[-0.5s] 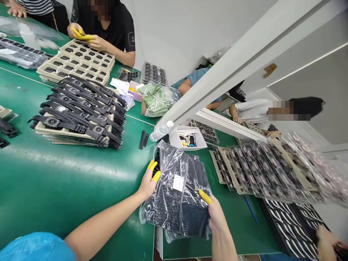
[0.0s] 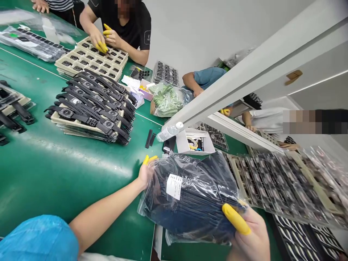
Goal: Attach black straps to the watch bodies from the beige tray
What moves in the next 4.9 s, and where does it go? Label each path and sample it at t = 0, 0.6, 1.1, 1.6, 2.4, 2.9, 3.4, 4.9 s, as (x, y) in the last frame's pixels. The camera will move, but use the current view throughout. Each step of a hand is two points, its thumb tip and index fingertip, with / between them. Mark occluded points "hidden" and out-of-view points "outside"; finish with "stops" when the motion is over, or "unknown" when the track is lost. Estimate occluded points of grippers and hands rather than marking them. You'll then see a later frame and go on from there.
clear plastic bag with white label: (190, 197) (197, 193) (205, 198) (179, 186) (208, 191) (190, 185) (189, 179) (189, 179)
bunch of black watch straps: (188, 202) (189, 193) (184, 194) (147, 177) (147, 175) (148, 178) (148, 177) (150, 174)
left hand: (149, 155)/(158, 157) (147, 144)/(151, 147) (151, 153)/(155, 151) (152, 155)/(154, 151) (150, 152)/(153, 148) (149, 155)/(151, 149) (143, 154)/(150, 149) (129, 169)/(126, 168)
right hand: (224, 207)/(219, 200) (233, 188)/(235, 183) (239, 192)/(241, 192) (202, 186)/(200, 196) (266, 179)/(269, 200) (216, 185)/(219, 192) (157, 202)/(168, 192) unknown

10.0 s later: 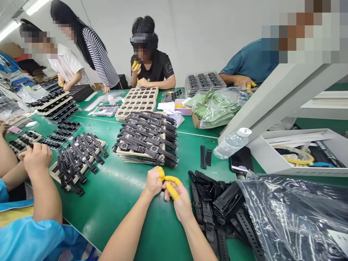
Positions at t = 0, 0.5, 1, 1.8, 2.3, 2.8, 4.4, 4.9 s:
stack of beige trays of watch bodies: (139, 102) (139, 102) (139, 102) (139, 102) (139, 102) (126, 88) hidden outside
left hand: (162, 177)/(160, 182) (164, 177)/(170, 174) (127, 161)/(135, 155) (123, 99)/(127, 98) (116, 90)/(117, 92) (103, 89)/(113, 96) unknown
right hand: (168, 184)/(166, 180) (173, 181)/(168, 179) (172, 180)/(166, 179) (171, 180)/(165, 180) (173, 180)/(165, 179) (173, 181)/(165, 180) (167, 179)/(164, 180) (162, 178)/(163, 179)

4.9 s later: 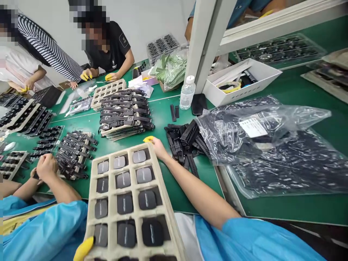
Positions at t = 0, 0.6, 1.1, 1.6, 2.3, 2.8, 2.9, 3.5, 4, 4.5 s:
stack of beige trays of watch bodies: (129, 207) (135, 179) (136, 176) (136, 176) (136, 176) (136, 176) (136, 176) (136, 176) (143, 174) (142, 174)
black square watch body: (140, 156) (149, 145) (147, 144) (149, 142) (153, 148) (155, 145) (155, 145) (148, 143) (143, 132) (141, 131)
black perforated watch strap: hidden hidden hidden (170, 146) (160, 155) (161, 151) (160, 151) (164, 157) (146, 149) (143, 147)
black square watch body: (120, 162) (134, 146) stops
right hand: (143, 140)/(145, 140) (176, 134)/(175, 129) (177, 129)/(173, 128) (167, 134)/(166, 139) (156, 150)/(157, 152) (158, 145)/(163, 144) (158, 145)/(163, 145) (156, 145)/(158, 152) (164, 148)/(169, 151) (162, 150)/(165, 153)

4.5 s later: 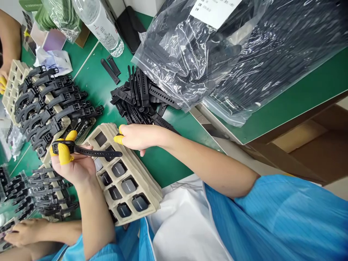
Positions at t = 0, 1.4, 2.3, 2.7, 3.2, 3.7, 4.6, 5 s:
stack of beige trays of watch bodies: (121, 178) (118, 191) stops
black square watch body: (63, 146) (109, 145) (95, 142) (107, 142) (106, 142) (106, 142) (106, 142) hidden
black perforated watch strap: (98, 153) hidden hidden (94, 150) (88, 149) stops
black watch strap with buckle: hidden (85, 176) (95, 159) (109, 148) (103, 155) stops
black square watch body: (89, 159) (89, 159) hidden hidden hidden (67, 165) (103, 155) (98, 159)
black perforated watch strap: hidden hidden hidden hidden hidden (105, 123) (112, 168) (112, 166)
left hand: (65, 145)/(69, 146) (105, 153)/(106, 137) (88, 155)/(89, 140) (88, 152)/(97, 145) (93, 160)/(96, 159) (77, 160)/(78, 154) (107, 159)/(106, 145) (103, 164)/(104, 147)
right hand: (117, 143)/(123, 144) (95, 157)/(111, 152) (108, 149)/(115, 144) (121, 138)/(120, 137) (124, 109)/(125, 101) (101, 130)/(102, 123) (98, 165)/(111, 165) (100, 161)/(113, 163)

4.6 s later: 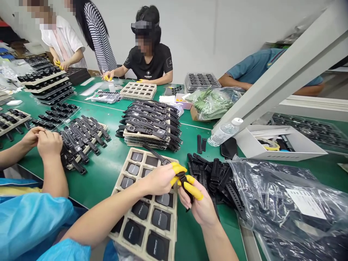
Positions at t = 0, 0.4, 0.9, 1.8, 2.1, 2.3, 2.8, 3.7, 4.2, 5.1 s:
black square watch body: (180, 175) (180, 175) (179, 178) (171, 170) (159, 153) (152, 149) (174, 169) (180, 176) stops
black perforated watch strap: (188, 193) (188, 191) (188, 193) (188, 193) (176, 178) (172, 174) (178, 193) hidden hidden hidden
left hand: (174, 178)/(186, 172) (178, 180)/(187, 173) (175, 181)/(180, 176) (183, 174)/(179, 168) (170, 155)/(162, 152) (163, 148)/(154, 147) (177, 173)/(183, 166) (170, 176)/(189, 171) (179, 182)/(193, 171) (181, 182)/(189, 178)
right hand: (185, 181)/(183, 188) (187, 179)/(186, 189) (184, 179)/(182, 188) (183, 178)/(179, 189) (178, 183)/(175, 191) (179, 182)/(176, 192) (185, 178)/(184, 184) (189, 179)/(187, 184) (189, 179)/(187, 184) (186, 179)/(184, 185)

